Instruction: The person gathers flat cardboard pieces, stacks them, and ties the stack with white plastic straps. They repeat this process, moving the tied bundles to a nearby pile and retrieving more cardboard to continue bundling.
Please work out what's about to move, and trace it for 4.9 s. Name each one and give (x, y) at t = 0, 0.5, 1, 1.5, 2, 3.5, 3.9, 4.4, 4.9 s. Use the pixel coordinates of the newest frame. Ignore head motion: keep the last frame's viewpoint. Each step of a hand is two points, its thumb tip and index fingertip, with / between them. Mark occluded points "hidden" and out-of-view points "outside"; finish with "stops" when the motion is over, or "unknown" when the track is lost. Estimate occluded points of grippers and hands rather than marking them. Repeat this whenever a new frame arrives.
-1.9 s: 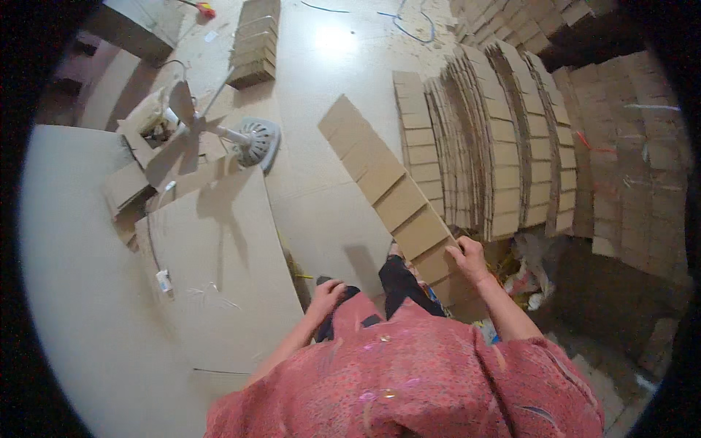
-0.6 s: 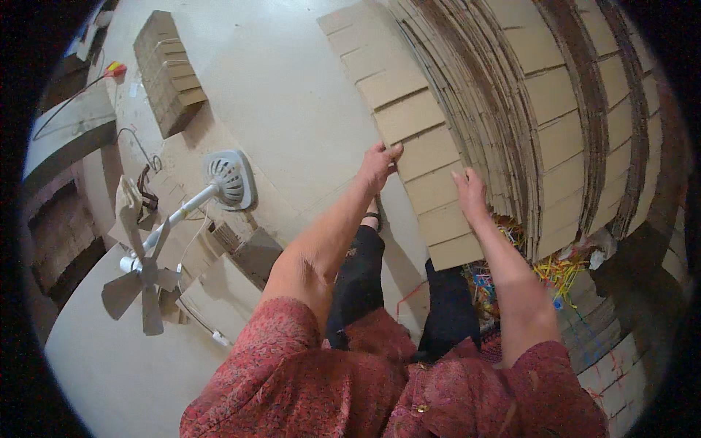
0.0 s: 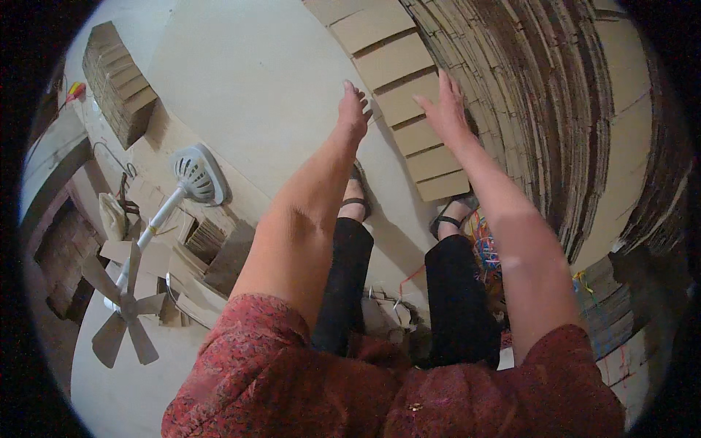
slotted cardboard piece: (399, 88) (410, 80) (377, 109) (537, 214) (625, 102) hidden hidden hidden hidden
thick stack of flat cardboard pieces: (515, 109) (515, 109) (515, 109) (515, 109) (515, 109) (597, 133) (575, 132) hidden hidden
left hand: (348, 82)/(360, 87) (357, 64)/(378, 75) (341, 114)/(352, 110) (477, 255)/(482, 209) (549, 92)/(536, 95) (435, 37)/(484, 41) (426, 74)/(480, 74) (391, 170)/(488, 134) (211, 421)/(198, 390)
right hand: (419, 97)/(444, 71) (410, 80)/(444, 57) (383, 125)/(421, 92) (575, 348)/(682, 236) unknown

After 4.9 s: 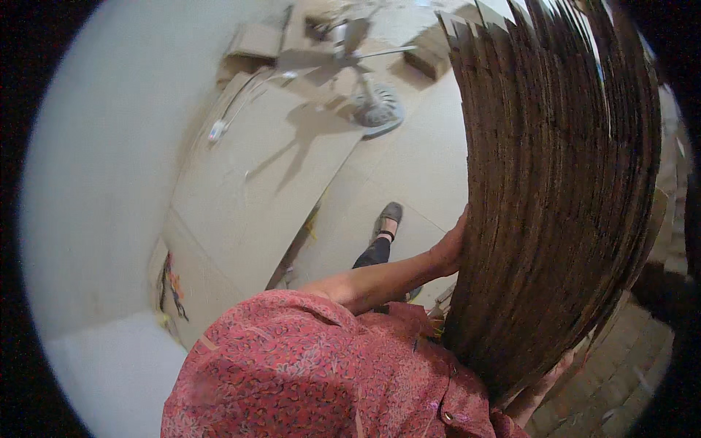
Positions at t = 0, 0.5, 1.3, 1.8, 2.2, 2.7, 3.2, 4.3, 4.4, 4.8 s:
thick stack of flat cardboard pieces: (553, 203) (317, 179) (260, 227) (260, 231) (257, 237) (209, 213) (194, 194) (204, 205) (216, 223) (247, 241)
left hand: (480, 208)/(499, 209) (258, 232)/(280, 217) (227, 252)/(229, 261) (233, 254)/(233, 262) (210, 267)/(230, 260) (176, 269)/(190, 250) (171, 263)/(175, 254) (158, 251)/(174, 236) (172, 258)/(190, 245) (205, 256)/(220, 260)
right hand: (559, 349)/(572, 322) (378, 241)/(384, 191) (246, 205)/(256, 197) (243, 211)/(253, 201) (242, 201)/(253, 208) (206, 189)/(216, 193) (223, 166)/(223, 164) (181, 166)/(198, 169) (188, 187)/(206, 185) (229, 225)/(239, 206)

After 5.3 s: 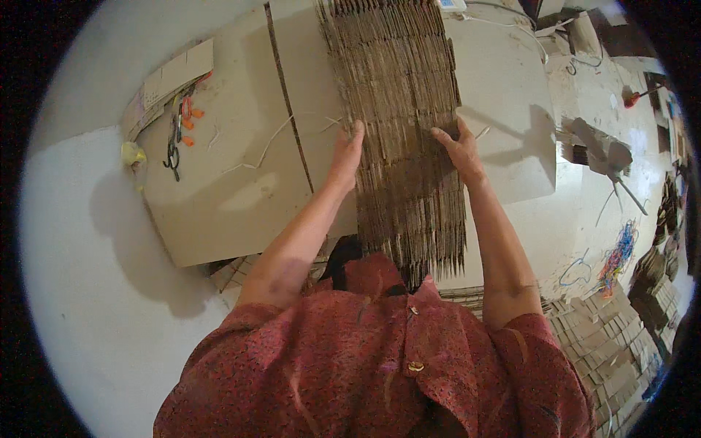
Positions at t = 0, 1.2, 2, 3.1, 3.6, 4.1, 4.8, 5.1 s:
thick stack of flat cardboard pieces: (405, 137) (398, 141) (395, 137) (389, 129) stops
left hand: (360, 122)/(339, 127) (363, 124)/(334, 127) (357, 132)/(328, 123) (330, 63)/(316, 46) (334, 58)/(332, 40) (338, 57)/(343, 36) (355, 52)/(350, 31) (363, 48)/(356, 24)
right hand: (432, 130)/(445, 116) (419, 133)/(440, 114) (424, 138)/(437, 128) stops

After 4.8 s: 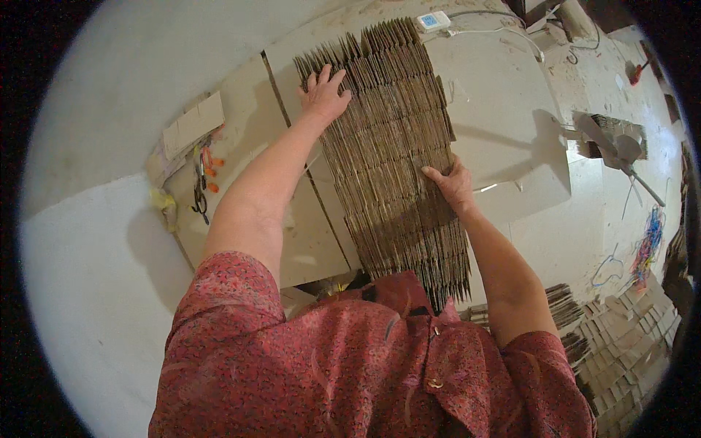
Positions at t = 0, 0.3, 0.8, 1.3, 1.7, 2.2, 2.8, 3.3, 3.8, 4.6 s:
left hand: (348, 92)/(341, 71) (355, 87)/(344, 64) (369, 83)/(353, 60) (375, 77)/(367, 56) (379, 73)/(372, 50) (389, 71)/(375, 50) (400, 66)/(387, 45) (406, 66)/(399, 46) (414, 69)/(398, 44) (350, 170)/(355, 174)

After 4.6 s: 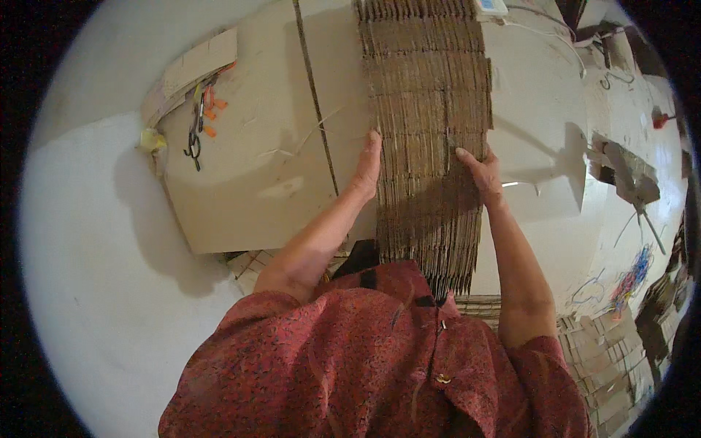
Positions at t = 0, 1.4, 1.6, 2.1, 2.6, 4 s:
thick stack of flat cardboard pieces: (427, 142) (410, 131) (412, 124) (410, 123) (403, 126) (413, 128)
white plastic strap: (510, 184) (479, 122) (482, 106) (478, 93) (485, 96) (401, 87)
left hand: (373, 134)/(373, 139) (469, 120)/(467, 108) (468, 121)/(466, 107) (467, 120)/(466, 108) (471, 125)/(472, 113) (468, 126)/(471, 107)
right hand: (460, 150)/(467, 137) (489, 115)/(487, 115) (488, 93)/(485, 96) (486, 84)/(478, 85) (491, 76)/(483, 84) (413, 99)/(403, 86)

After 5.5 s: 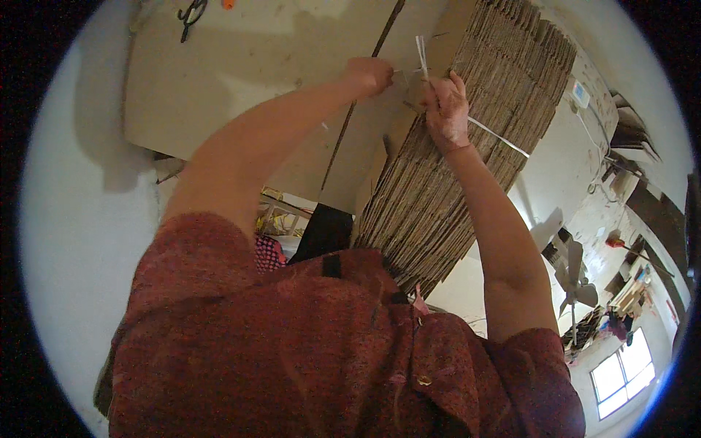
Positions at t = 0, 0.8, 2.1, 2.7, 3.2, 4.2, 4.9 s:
white plastic strap: (482, 127) (481, 126) (481, 126) (480, 125) (480, 125) (497, 134) (491, 129)
left hand: (385, 82)/(384, 79) (396, 80)/(375, 81) (315, 38)/(300, 42) (409, 87)/(416, 85) (417, 85)/(417, 85) (416, 54)/(416, 66) (420, 86)/(406, 78)
right hand: (426, 89)/(426, 83) (422, 91)/(419, 78) (419, 91)/(424, 90) (421, 96)/(417, 93) (425, 97)/(422, 87) (475, 89)/(469, 100) (468, 93)/(463, 107)

